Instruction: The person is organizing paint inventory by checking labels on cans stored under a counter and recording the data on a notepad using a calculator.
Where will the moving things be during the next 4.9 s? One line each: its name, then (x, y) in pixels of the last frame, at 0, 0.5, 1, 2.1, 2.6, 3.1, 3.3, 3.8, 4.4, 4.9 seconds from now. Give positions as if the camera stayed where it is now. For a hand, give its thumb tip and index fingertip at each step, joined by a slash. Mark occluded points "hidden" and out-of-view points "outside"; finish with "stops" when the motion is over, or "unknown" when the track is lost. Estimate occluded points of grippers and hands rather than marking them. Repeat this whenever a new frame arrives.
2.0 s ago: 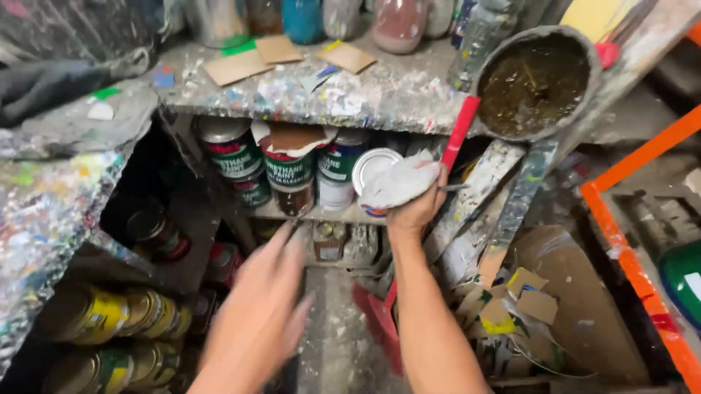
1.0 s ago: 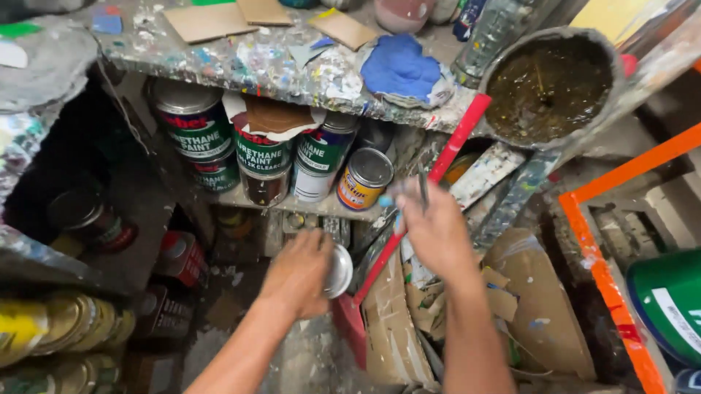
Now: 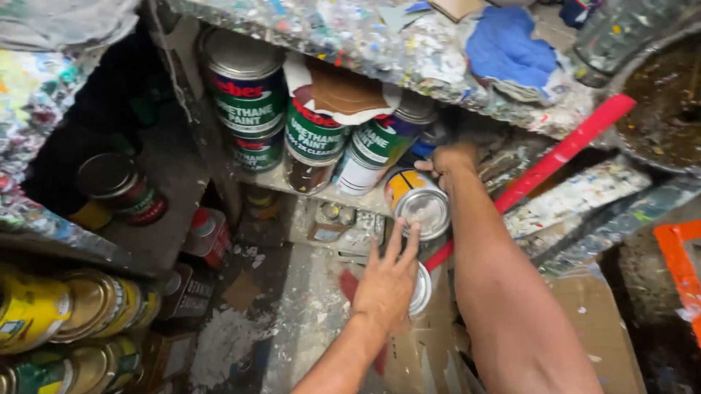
small paint can with white lid: (416, 289) (415, 290) (412, 287) (416, 168) (444, 181) hidden hidden hidden hidden hidden
small orange-labelled can with silver lid: (416, 202) (399, 201) (405, 202) hidden hidden hidden hidden hidden hidden hidden
left hand: (408, 300)/(415, 256) (406, 311)/(416, 261) (407, 311)/(415, 253) (478, 156)/(482, 148) (418, 282)/(437, 212) unknown
right hand: (437, 163)/(435, 160) (441, 154)/(442, 141) (442, 146)/(439, 146) unknown

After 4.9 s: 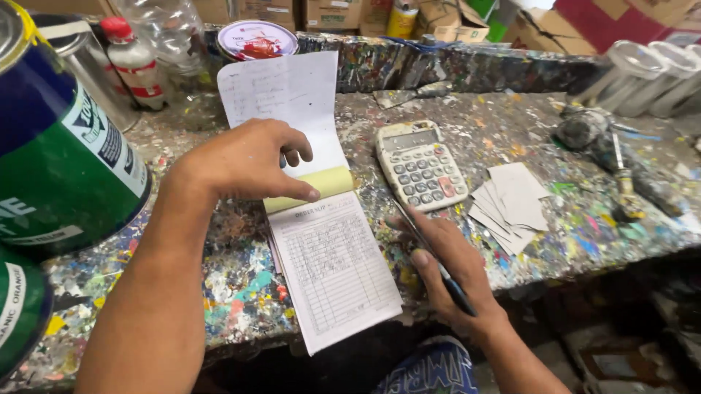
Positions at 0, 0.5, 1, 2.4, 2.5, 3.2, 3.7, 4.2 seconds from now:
black pen: (435, 260) (434, 270) (445, 287) (375, 112) (404, 175) (427, 248) (440, 243) (439, 242)
left hand: (313, 196)/(306, 162) (305, 205)/(304, 171) (301, 208)/(308, 169) (260, 94)/(265, 80) (242, 101)/(237, 112) (234, 146)/(234, 126) (234, 145)/(235, 129) (234, 146)/(234, 120)
right hand: (418, 254)/(406, 211) (410, 253)/(398, 216) (404, 270)/(386, 254) (339, 127)/(347, 125) (349, 175)/(339, 159) (390, 236)/(375, 218) (407, 228)/(390, 209) (407, 228)/(389, 209)

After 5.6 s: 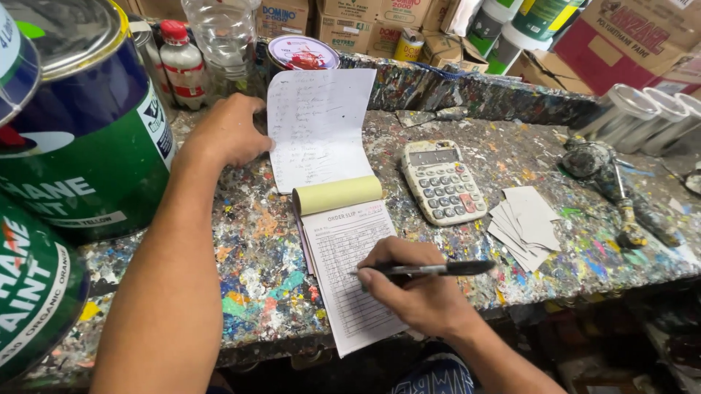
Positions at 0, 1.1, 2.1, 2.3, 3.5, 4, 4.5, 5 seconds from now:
black pen: (425, 269) (410, 278) (411, 275) (414, 275) (421, 271) stops
left hand: (269, 144)/(267, 111) (268, 140)/(270, 127) (268, 147)/(269, 116) (269, 141)/(267, 113) (268, 146)/(270, 124) (265, 142)/(266, 131) (261, 139)/(264, 127) (261, 140)/(263, 125)
right hand: (359, 275)/(364, 277) (351, 284)/(373, 292) (355, 285)/(368, 290) (355, 285)/(369, 290) (361, 280)/(381, 288) (365, 277)/(373, 289) stops

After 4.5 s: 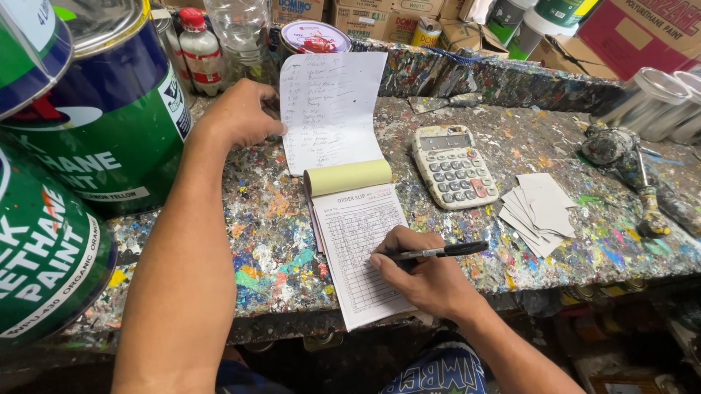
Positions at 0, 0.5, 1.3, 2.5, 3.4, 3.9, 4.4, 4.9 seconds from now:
black pen: (432, 253) (430, 255) (431, 253) (425, 263) stops
right hand: (375, 256)/(383, 268) (373, 255)/(382, 267) (371, 257)/(393, 268) (372, 259)/(370, 255) stops

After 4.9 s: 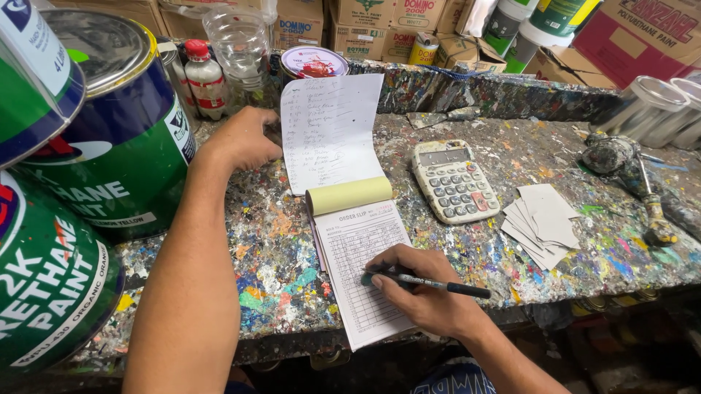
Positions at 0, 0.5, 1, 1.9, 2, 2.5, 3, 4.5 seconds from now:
black pen: (429, 283) (429, 283) (430, 283) (431, 283) (432, 284) (434, 266) stops
right hand: (375, 277)/(372, 275) (375, 277)/(373, 274) (375, 278)/(373, 275) (375, 277)/(373, 273) (377, 276)/(373, 271) (379, 271)/(383, 269) (375, 275)/(392, 284) (381, 273)/(401, 282)

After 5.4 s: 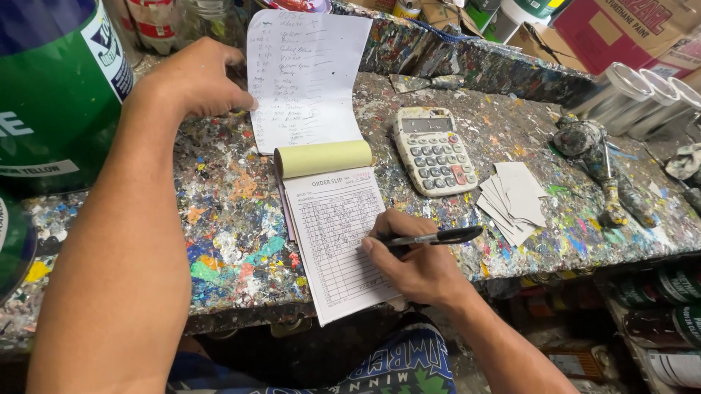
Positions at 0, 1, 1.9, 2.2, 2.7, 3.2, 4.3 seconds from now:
black pen: (425, 240) (435, 221) (443, 231) (438, 233) (438, 232) (439, 230) (520, 189)
left hand: (252, 106)/(254, 84) (250, 108)/(254, 87) (253, 112)/(256, 84) (255, 110)/(257, 78) (255, 110)/(257, 81) (254, 110)/(257, 80) (255, 112)/(239, 73)
right hand: (362, 241)/(387, 253) (376, 227)/(395, 241) (383, 234)/(398, 249) (379, 237)/(393, 249) (379, 236)/(394, 248) (380, 235)/(398, 248) (494, 164)/(480, 152)

